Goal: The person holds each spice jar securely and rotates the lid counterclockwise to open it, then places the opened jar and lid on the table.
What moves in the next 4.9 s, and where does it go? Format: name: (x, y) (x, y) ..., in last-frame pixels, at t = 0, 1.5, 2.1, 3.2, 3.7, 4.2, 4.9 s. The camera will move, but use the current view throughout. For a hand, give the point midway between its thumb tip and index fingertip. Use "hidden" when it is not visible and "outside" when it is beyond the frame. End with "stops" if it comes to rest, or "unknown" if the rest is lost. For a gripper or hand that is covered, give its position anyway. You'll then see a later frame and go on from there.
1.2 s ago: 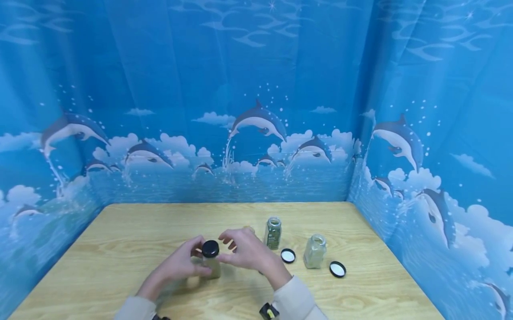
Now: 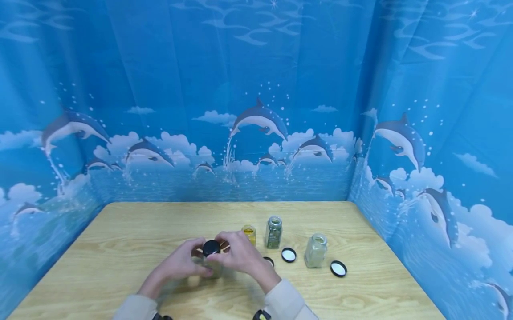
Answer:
right hand: (208, 253) (208, 250) (208, 248) (207, 245) stops

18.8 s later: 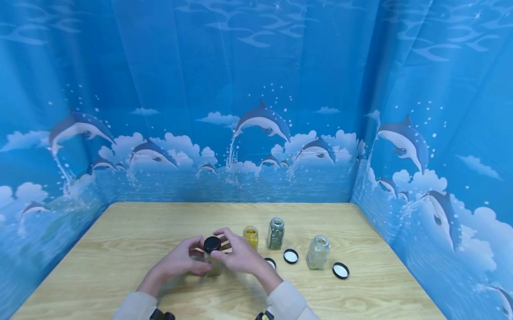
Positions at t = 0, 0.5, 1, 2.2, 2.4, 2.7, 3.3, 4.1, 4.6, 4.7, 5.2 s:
glass jar of brown spice: (212, 261) (212, 262) (213, 261) (212, 261) (213, 261) (213, 263) (213, 261) (212, 260) (206, 255) (206, 255) (202, 253)
black jar lid: (212, 244) (212, 245) (212, 244) (212, 244) (212, 244) (212, 244) (212, 244) (220, 238) (222, 244) (222, 245) (220, 255)
left hand: (209, 261) (209, 261) (209, 261) (210, 261) (210, 261) (210, 261) (209, 261) (208, 261) (201, 259) (201, 259) (200, 255)
right hand: (210, 245) (211, 247) (211, 244) (211, 244) (210, 244) (209, 247) (210, 244) (219, 242) (220, 249) (220, 250) (218, 259)

